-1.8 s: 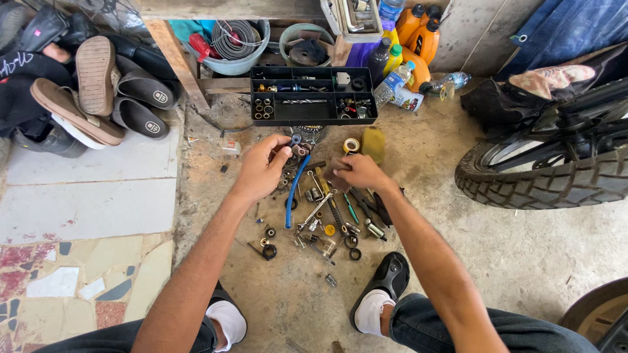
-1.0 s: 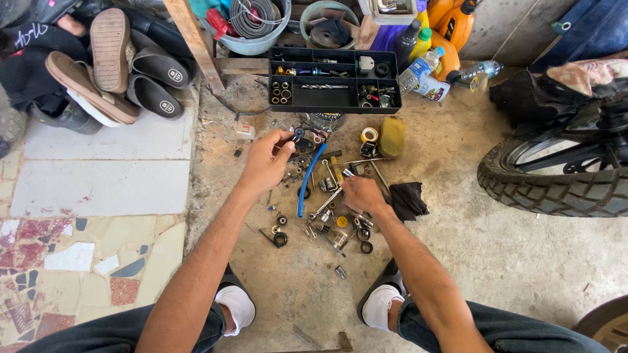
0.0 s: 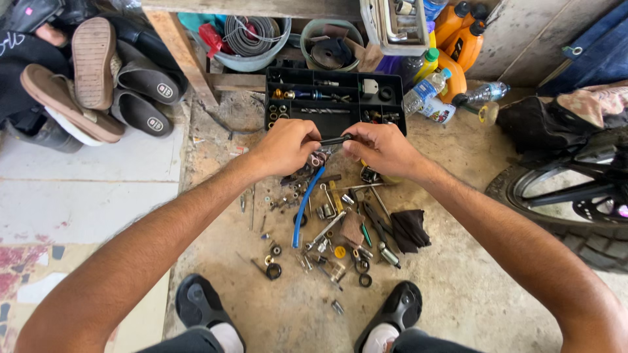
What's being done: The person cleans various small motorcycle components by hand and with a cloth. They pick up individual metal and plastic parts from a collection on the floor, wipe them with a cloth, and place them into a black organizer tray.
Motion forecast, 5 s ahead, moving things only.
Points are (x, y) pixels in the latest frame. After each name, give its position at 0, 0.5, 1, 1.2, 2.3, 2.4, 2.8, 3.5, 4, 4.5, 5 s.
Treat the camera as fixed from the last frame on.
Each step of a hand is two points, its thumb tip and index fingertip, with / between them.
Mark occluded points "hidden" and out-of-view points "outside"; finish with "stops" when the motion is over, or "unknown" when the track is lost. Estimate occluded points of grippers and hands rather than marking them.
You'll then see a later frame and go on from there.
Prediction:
small dark metal rod with ring end: (334, 140) (331, 109) (334, 100) (334, 102) (334, 94) stops
left hand: (317, 145)/(317, 139) (316, 116)/(314, 111) (321, 107)/(318, 103) (322, 109)/(319, 104) (321, 111)/(316, 102) (321, 116)/(316, 106) (322, 147)/(316, 137) (308, 198)/(302, 190) (299, 200)/(292, 196) (294, 204)/(288, 201) (292, 204)/(287, 202)
right hand: (347, 147)/(343, 140) (345, 118)/(342, 111) (348, 106)/(349, 98) (349, 109)/(349, 101) (364, 113)/(363, 103) (365, 119)/(364, 107) (380, 158)/(380, 146) (346, 206)/(350, 195) (342, 209)/(343, 206) (336, 205)/(337, 205) (328, 205)/(333, 203)

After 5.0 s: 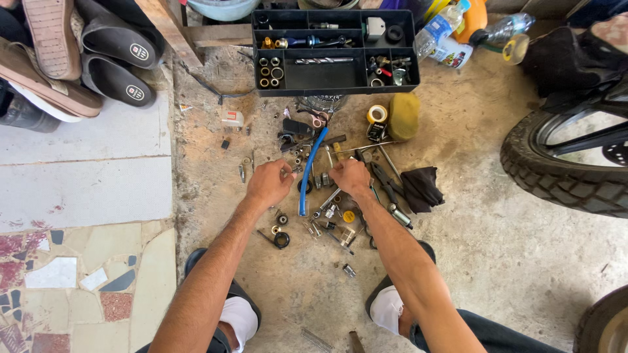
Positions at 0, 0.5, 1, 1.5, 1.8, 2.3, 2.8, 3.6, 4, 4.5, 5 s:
silver L-shaped hook rod: (329, 159) (338, 149) (359, 193) (346, 234) (351, 239) (372, 216) (381, 220) (311, 149) (304, 148) (325, 166) (409, 250)
brownish wiping cloth: (360, 197) (360, 197) (360, 197) (360, 197) (360, 197) (360, 197) (360, 197) (356, 190) (357, 185) (393, 157) (444, 248)
left hand: (294, 176)/(289, 174) (310, 163)/(303, 153) (337, 159)/(339, 132) (298, 160)/(303, 145) (295, 164)/(301, 144) (305, 173)/(314, 147) (348, 208)/(349, 193) (307, 154)/(306, 164) (310, 160)/(306, 159) (319, 159)/(320, 166) (371, 208)/(353, 209)
right hand: (331, 174)/(337, 172) (339, 153)/(337, 156) (355, 182)/(355, 184) (404, 194)/(364, 192) (423, 173)/(363, 215) (418, 176)/(399, 190) (432, 162)/(405, 159) (346, 192)/(364, 162) (354, 197)/(360, 178) (407, 143)/(399, 123) (517, 210)/(420, 153)

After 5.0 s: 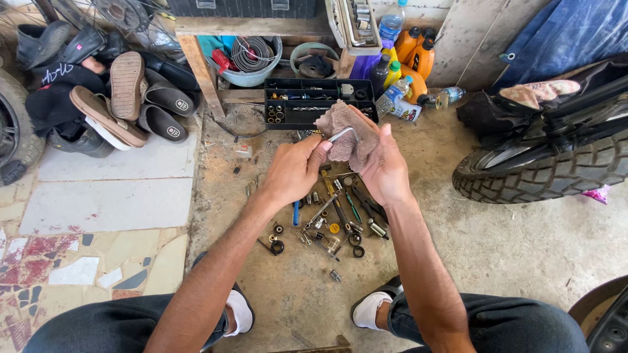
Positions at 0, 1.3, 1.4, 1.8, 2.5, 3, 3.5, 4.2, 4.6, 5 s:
silver L-shaped hook rod: (336, 136) (322, 112) (328, 113) (341, 119) (339, 171) (339, 127) (329, 113) (326, 143) (339, 143) (360, 142)
brownish wiping cloth: (350, 134) (357, 127) (353, 126) (358, 113) (343, 146) (348, 111) (334, 141) (335, 160) (348, 155) (378, 111)
left hand: (327, 144)/(321, 154) (314, 128)/(317, 129) (319, 130)/(319, 131) (331, 114)/(316, 113) (330, 131)/(317, 121) (336, 124)/(332, 133) (309, 101)/(309, 116) (325, 143)/(315, 141) (333, 136)/(322, 137) (343, 154)/(341, 158)
right hand: (385, 125)/(347, 111) (367, 121)/(354, 105) (358, 118)/(345, 102) (353, 106)/(344, 98) (335, 137)/(324, 131) (371, 114)/(347, 92) (335, 143)/(336, 129) (332, 159)/(337, 153) (351, 139)/(350, 142) (412, 97)/(379, 101)

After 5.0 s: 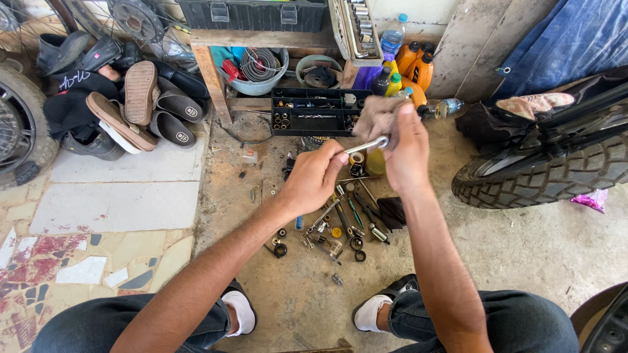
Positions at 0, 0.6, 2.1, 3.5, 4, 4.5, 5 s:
silver L-shaped hook rod: (361, 147) (346, 126) (348, 124) (351, 135) (351, 152) (325, 135) (333, 119)
brownish wiping cloth: (378, 118) (372, 120) (361, 128) (363, 148) (366, 150) (381, 131) (356, 139)
left hand: (345, 157)/(343, 162) (329, 138)/(326, 141) (331, 136)/(324, 140) (335, 139)/(326, 149) (348, 166)/(345, 167) (328, 133)/(323, 129) (341, 126)/(340, 130)
right hand: (409, 105)/(379, 109) (414, 109)/(373, 97) (390, 116)/(365, 112) (377, 129)/(364, 124) (368, 137)/(360, 137) (401, 121)/(380, 113) (348, 152)/(359, 120)

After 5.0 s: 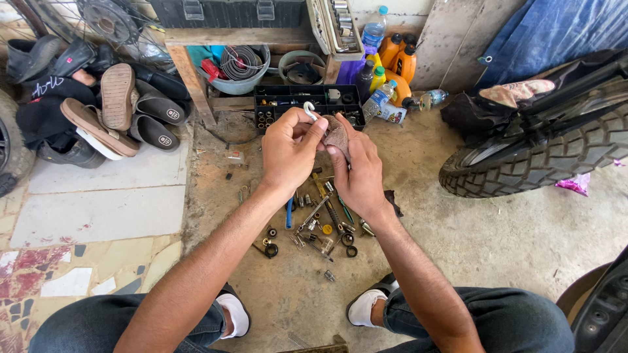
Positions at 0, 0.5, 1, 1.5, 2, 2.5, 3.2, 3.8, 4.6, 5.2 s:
silver L-shaped hook rod: (314, 116) (306, 123) (318, 133) (327, 131) (353, 135) (350, 158) (348, 175) (355, 165) (343, 128) (309, 118)
brownish wiping cloth: (336, 135) (327, 145) (350, 135) (357, 143) (376, 148) (371, 188) (364, 215) stops
left hand: (322, 122)/(321, 126) (308, 117)/(313, 122) (310, 118)/(315, 123) (320, 118)/(324, 118) (351, 124)/(353, 127) (346, 146)/(345, 142) (346, 161)/(345, 155) (341, 153)/(340, 153) (319, 132)/(315, 127) (290, 123)/(286, 113)
right hand: (330, 148)/(340, 116) (324, 156)/(331, 128) (366, 124)/(346, 121) (358, 142)/(356, 129) (376, 143)/(371, 142) (374, 186)/(377, 183) (371, 187)/(365, 189) (378, 170)/(370, 172) (373, 118)/(367, 125) (331, 108)/(329, 108)

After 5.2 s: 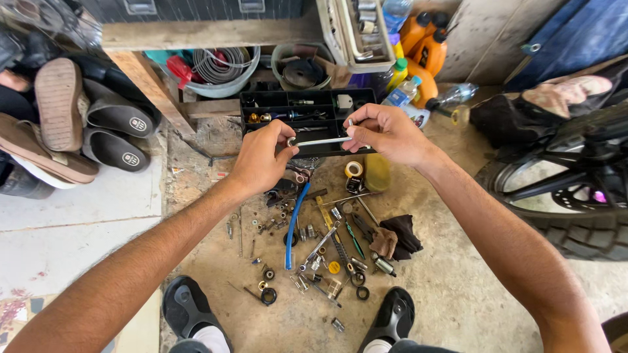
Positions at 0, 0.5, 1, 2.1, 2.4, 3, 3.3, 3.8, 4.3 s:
silver L-shaped hook rod: (321, 141) (312, 136) (308, 141) stops
left hand: (295, 148)/(290, 135) (287, 138)/(288, 133) (288, 142)/(287, 142) (303, 136)/(294, 123) (320, 163)/(309, 145) (288, 209)/(280, 193) (282, 221)/(274, 206) (298, 229)/(296, 216) (314, 234)/(311, 224)
right hand: (352, 130)/(348, 127) (332, 128)/(333, 130) (327, 134)/(332, 129) (350, 152)/(354, 133) (356, 177)/(360, 153) (369, 198)/(374, 175) (363, 203)/(367, 194) (351, 221)/(356, 220) (342, 230)/(348, 229)

